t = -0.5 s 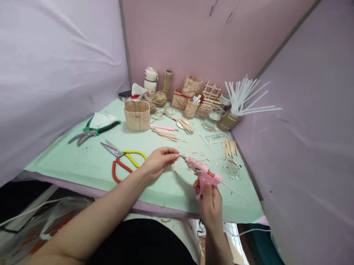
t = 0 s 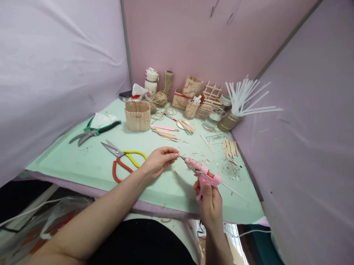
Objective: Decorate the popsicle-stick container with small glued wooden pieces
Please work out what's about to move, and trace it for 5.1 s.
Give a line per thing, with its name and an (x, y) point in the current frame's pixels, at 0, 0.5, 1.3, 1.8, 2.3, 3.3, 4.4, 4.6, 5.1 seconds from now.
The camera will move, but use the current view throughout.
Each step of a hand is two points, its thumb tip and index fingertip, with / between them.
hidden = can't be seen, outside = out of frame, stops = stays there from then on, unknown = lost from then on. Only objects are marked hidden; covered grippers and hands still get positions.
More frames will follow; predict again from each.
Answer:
pink hot glue gun: (204, 174) (205, 177) (221, 180) (231, 182) stops
tiny wooden sliver: hidden hidden (209, 159) (204, 153) (181, 154) stops
right hand: (207, 181)/(196, 187) (208, 185)/(200, 187) (214, 158)/(211, 160) (205, 153)/(203, 155) (182, 152)/(182, 154) (179, 154)/(178, 155) stops

